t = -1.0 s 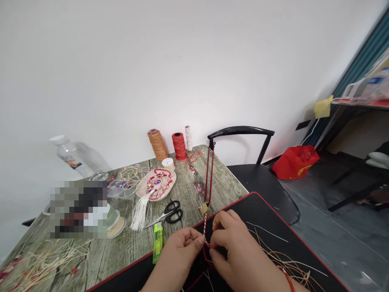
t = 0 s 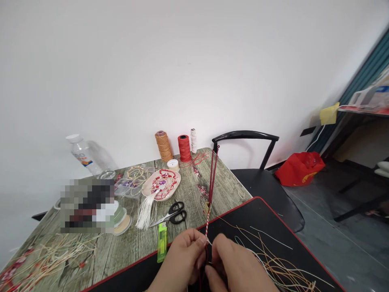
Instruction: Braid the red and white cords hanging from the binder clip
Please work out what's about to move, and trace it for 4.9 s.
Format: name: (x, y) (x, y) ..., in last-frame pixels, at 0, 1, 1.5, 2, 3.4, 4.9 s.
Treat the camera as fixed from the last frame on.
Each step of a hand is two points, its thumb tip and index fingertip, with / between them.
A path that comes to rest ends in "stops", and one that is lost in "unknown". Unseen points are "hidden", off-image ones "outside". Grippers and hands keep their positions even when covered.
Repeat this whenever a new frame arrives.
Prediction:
left hand: (210, 236)/(204, 249) (208, 240)/(211, 242) (206, 242)/(214, 241) (208, 247)/(211, 240) (199, 257)/(207, 263) (210, 252)/(205, 261)

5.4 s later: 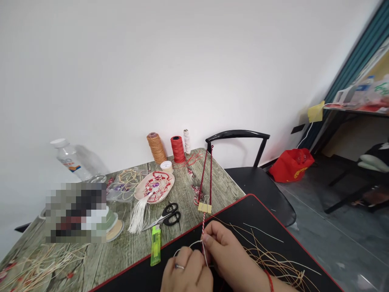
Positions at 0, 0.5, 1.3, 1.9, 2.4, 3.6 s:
right hand: (198, 236)/(205, 243) (199, 235)/(206, 241) (207, 247)/(200, 246) (203, 246)/(199, 241) (203, 248)/(201, 238) (206, 250)/(209, 244)

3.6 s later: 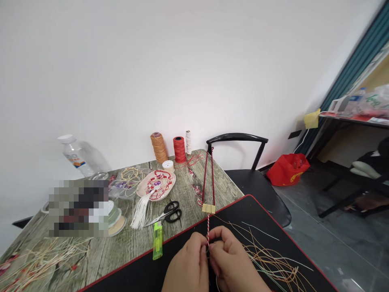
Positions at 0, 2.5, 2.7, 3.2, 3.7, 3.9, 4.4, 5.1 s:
left hand: (205, 247)/(210, 256) (209, 235)/(204, 247) (211, 235)/(206, 248) (209, 241)/(211, 242) (209, 242)/(212, 243) (211, 243)/(215, 243) (206, 243)/(210, 253) (206, 249)/(208, 262)
right hand: (207, 244)/(210, 239) (209, 256)/(210, 251) (202, 253)/(208, 248) (215, 243)/(214, 244) (212, 244)/(209, 254) (209, 241)/(208, 252) (207, 238)/(213, 251) (209, 239)/(215, 249)

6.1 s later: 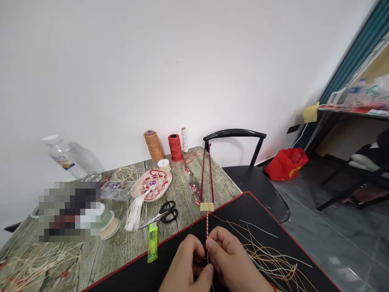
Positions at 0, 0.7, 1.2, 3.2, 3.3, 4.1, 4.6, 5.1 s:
left hand: (209, 267)/(206, 262) (199, 247)/(201, 249) (203, 249)/(205, 254) (204, 239)/(199, 252) (205, 238)/(200, 253) (207, 243)/(208, 243) (205, 245)/(210, 241) (203, 247)/(212, 243)
right hand: (204, 239)/(211, 249) (206, 249)/(206, 251) (207, 252)/(205, 248) unknown

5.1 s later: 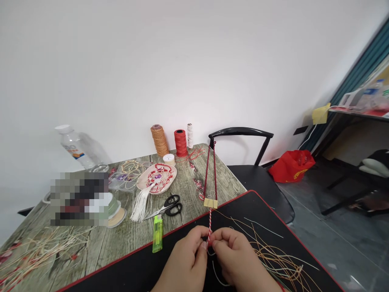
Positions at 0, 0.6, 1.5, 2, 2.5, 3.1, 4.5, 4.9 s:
left hand: (208, 241)/(217, 238) (203, 248)/(209, 252) (204, 243)/(207, 254) unknown
right hand: (209, 241)/(209, 244) (208, 235)/(213, 245) (209, 236)/(216, 243) (212, 234)/(217, 242) (211, 235)/(217, 244) (208, 239)/(212, 243) (219, 246)/(211, 253) (218, 243)/(217, 252)

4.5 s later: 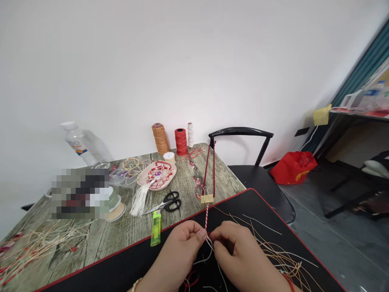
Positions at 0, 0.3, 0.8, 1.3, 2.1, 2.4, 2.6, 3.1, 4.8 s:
left hand: (209, 227)/(204, 241) (210, 230)/(204, 240) (204, 229)/(203, 241) (207, 230)/(203, 245) (208, 236)/(212, 233) (206, 236)/(214, 230) (207, 237)/(216, 231) (204, 239)/(210, 236) (221, 260)/(215, 259)

